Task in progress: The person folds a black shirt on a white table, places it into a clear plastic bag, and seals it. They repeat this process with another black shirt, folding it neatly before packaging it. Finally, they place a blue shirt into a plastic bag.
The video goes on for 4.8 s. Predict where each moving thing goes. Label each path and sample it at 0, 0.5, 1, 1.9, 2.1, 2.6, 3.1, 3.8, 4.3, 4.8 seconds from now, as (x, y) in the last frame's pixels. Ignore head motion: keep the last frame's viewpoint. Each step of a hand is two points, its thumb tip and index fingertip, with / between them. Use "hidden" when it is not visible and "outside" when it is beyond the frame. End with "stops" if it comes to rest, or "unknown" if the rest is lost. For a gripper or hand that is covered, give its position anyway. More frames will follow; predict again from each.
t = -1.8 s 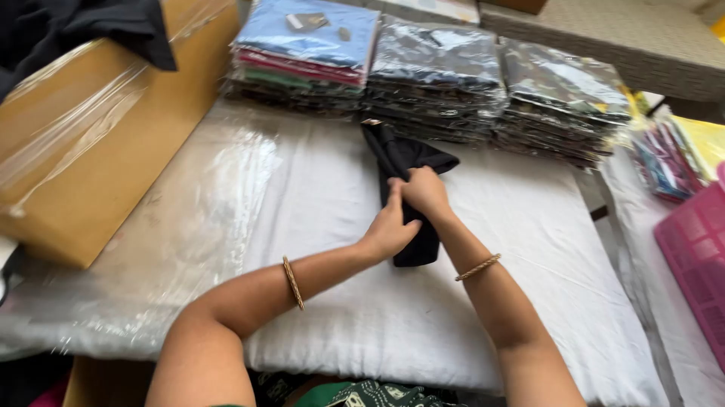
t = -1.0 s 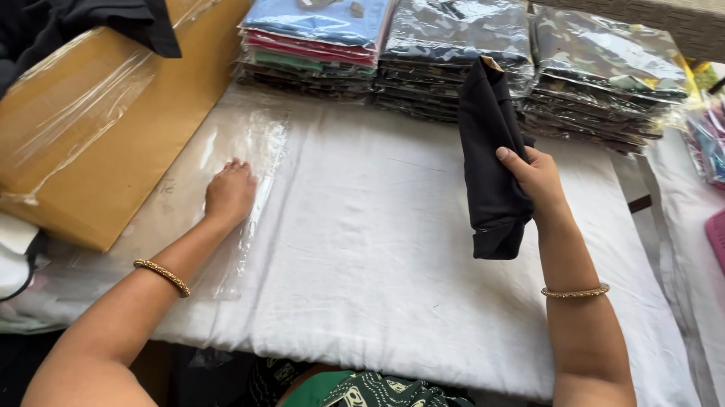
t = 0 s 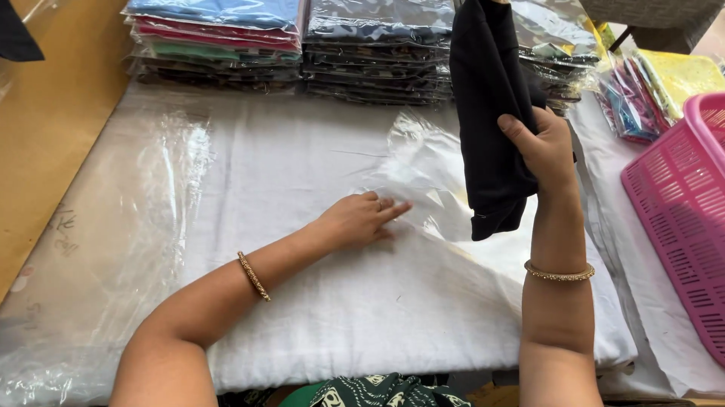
black polo shirt: (494, 119) (486, 117) (461, 118) (414, 180) (410, 242) (419, 237) (406, 167) (394, 187) (405, 203) (388, 165)
small clear plastic bag: (453, 203) (370, 206) (322, 199) (295, 167) (314, 147) (307, 155) (374, 118) (396, 159) (386, 170) (372, 157)
left hand: (394, 238)/(408, 205) (363, 270)/(399, 242) (361, 249)/(367, 216) (338, 221)/(350, 197) (315, 197)/(347, 155) (336, 214)/(381, 175) (379, 220)/(424, 195) (378, 206)/(391, 197) (387, 261)/(365, 203) (444, 258)/(466, 241)
right hand: (502, 119)/(503, 126) (496, 115)/(497, 123) (471, 130)/(477, 123) (445, 223)/(432, 199) (440, 267)/(422, 252) (401, 229)/(403, 216) (448, 175)/(429, 165) (399, 152)/(395, 153) (389, 189)/(402, 187) (389, 182)/(405, 169)

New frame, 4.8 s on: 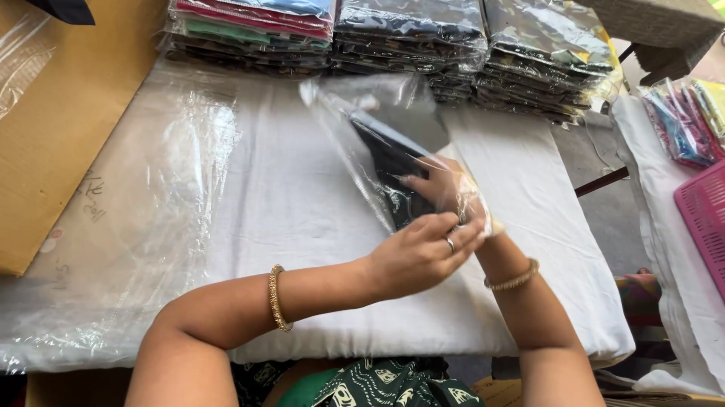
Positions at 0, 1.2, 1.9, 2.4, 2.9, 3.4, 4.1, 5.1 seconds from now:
black polo shirt: (402, 164) (379, 186) (381, 178) (375, 175) (378, 179) (380, 179) (375, 179) (376, 167)
small clear plastic bag: (394, 153) (382, 179) (378, 171) (375, 172) (374, 178) (379, 180) (378, 179) (386, 179)
left hand: (456, 255)/(479, 240) (434, 264)/(456, 235) (429, 259)/(451, 228) (425, 262)/(448, 230) (424, 262)/(443, 232) (427, 261)/(444, 230) (425, 265)/(446, 233) (310, 118)/(297, 99)
right hand: (403, 180)/(418, 169) (382, 156)/(395, 131) (375, 142)/(387, 120) (361, 155)/(345, 144) (329, 149)/(322, 133) (311, 156)/(307, 145) (324, 159)/(313, 133) (375, 200)/(368, 171)

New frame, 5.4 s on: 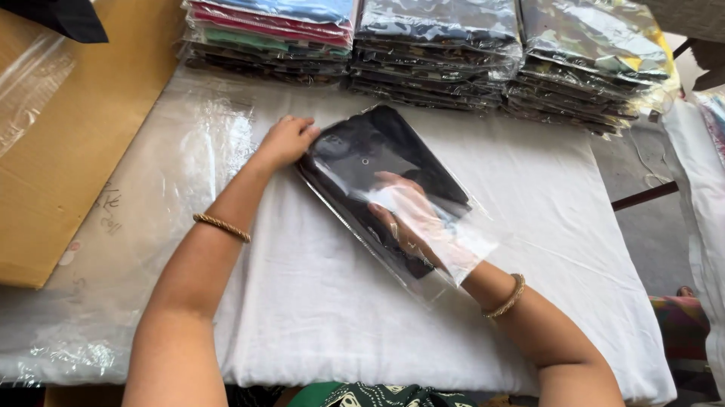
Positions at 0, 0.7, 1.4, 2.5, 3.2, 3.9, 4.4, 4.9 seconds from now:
black polo shirt: (383, 181) (352, 214) (346, 204) (385, 207) (376, 221) (415, 252) (437, 258) (461, 217)
small clear plastic bag: (394, 198) (370, 223) (369, 213) (396, 225) (384, 238) (318, 169) (244, 173) (243, 149)
left hand: (316, 131)/(311, 119) (330, 138)/(323, 149) (321, 126)/(319, 129) (377, 161)/(374, 141) (371, 150)/(374, 139) (229, 78)/(227, 78) (343, 176)/(344, 155) (402, 214)/(419, 210)
right hand: (369, 207)/(372, 182) (369, 286)/(340, 259) (392, 213)/(382, 182) (381, 303)/(369, 258) (359, 298)/(339, 247) (474, 280)/(433, 272) (471, 208)/(472, 185) (493, 184)/(493, 164)

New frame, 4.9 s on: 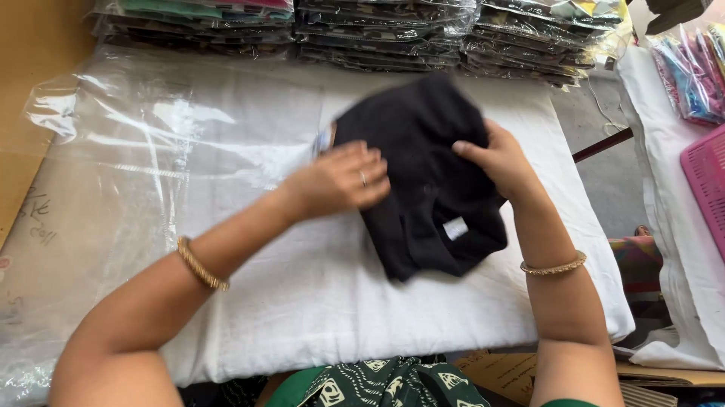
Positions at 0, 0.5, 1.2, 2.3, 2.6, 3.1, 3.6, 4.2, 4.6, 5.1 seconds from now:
black polo shirt: (419, 179) (424, 170) (410, 195) (350, 211) stops
small clear plastic bag: (170, 136) (170, 136) (170, 136) (183, 36) (175, 58) (140, 173) (223, 198) (254, 188) (268, 183) (272, 175)
clear plastic bag with handwriting: (91, 232) (91, 232) (91, 232) (89, 233) (95, 229) (43, 218) (61, 260) (70, 259) (28, 223) (36, 212)
left hand: (367, 186)/(383, 179) (387, 201)/(371, 156) (391, 133)/(378, 102) (164, 192)/(128, 171) (82, 174)/(80, 156) (12, 156)/(8, 154) (316, 287)/(309, 222) (179, 214)/(157, 182) (16, 195)/outside (30, 192)/(13, 157)
right hand: (456, 146)/(455, 127) (469, 170)/(478, 141) (412, 137)/(419, 109) (302, 51)/(325, 25) (282, 48)/(292, 46) (289, 182)/(278, 183) (318, 265)/(298, 253) (348, 187)/(329, 180) (362, 171)/(341, 157) (188, 218)/(188, 172)

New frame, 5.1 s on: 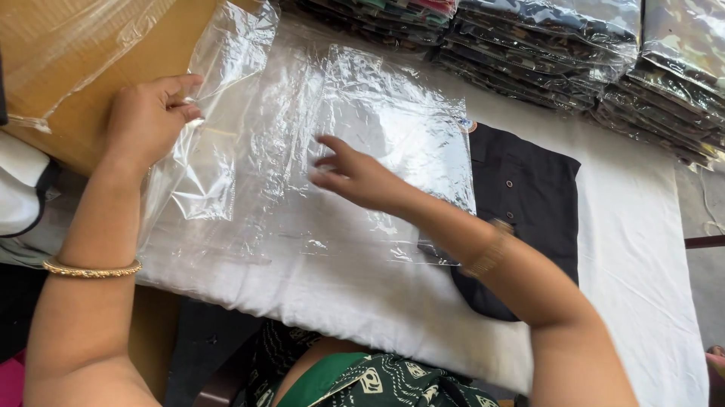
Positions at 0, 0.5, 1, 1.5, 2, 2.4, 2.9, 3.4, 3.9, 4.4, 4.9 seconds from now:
small clear plastic bag: (391, 164) (391, 164) (391, 164) (383, 168) (385, 166) (367, 165) (363, 161) (442, 126) (306, 177) (254, 175) hidden
large clear plastic bag: hidden hidden hidden hidden (344, 174) (419, 125) (215, 81) (172, 77) (129, 63) hidden hidden
clear plastic bag with handwriting: (210, 130) (222, 146) (218, 146) (208, 167) (219, 169) stops
left hand: (197, 111)/(197, 79) (209, 133)/(207, 85) (185, 112)/(212, 92) (223, 131)/(247, 113) (389, 244)/(413, 207) (378, 180)/(411, 133) (81, 0)/outside (70, 31)/(71, 27) (48, 131)/(48, 129) unknown
right hand: (312, 177)/(319, 137) (311, 124)/(312, 115) (460, 163)/(460, 161) (454, 161)/(470, 145) (452, 169)/(467, 128) (418, 172)/(427, 135) (408, 170)/(416, 131) (508, 90)/(521, 27) (367, 173)/(356, 142) (255, 169)/(259, 126) (481, 166)/(469, 146)

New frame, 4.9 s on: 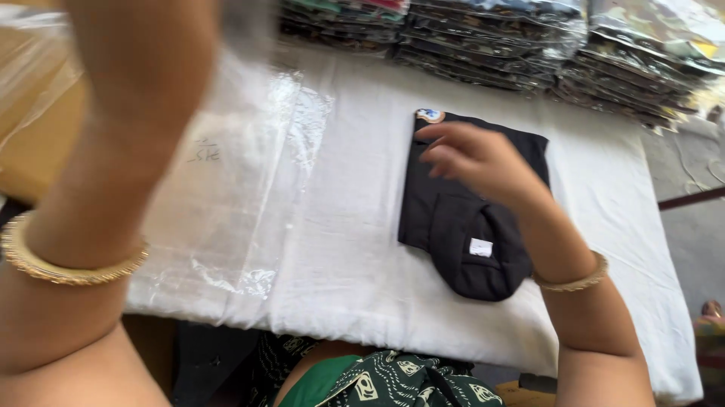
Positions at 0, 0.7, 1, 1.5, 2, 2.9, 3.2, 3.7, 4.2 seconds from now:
black polo shirt: (473, 203) (473, 203) (473, 203) (473, 203) (470, 199) (549, 211) (586, 224) (420, 157) (429, 158)
large clear plastic bag: hidden (484, 102) (482, 105) (417, 100) (352, 82) (338, 109) (363, 95) (313, 58) (313, 58)
right hand: (432, 154)/(420, 136) (572, 136)/(530, 129) (472, 202)/(459, 196) (547, 177)/(543, 159) (525, 198)/(535, 193) (627, 208)/(619, 176) (676, 218)/(658, 201) (496, 82)/(474, 74) (498, 168)/(504, 147)

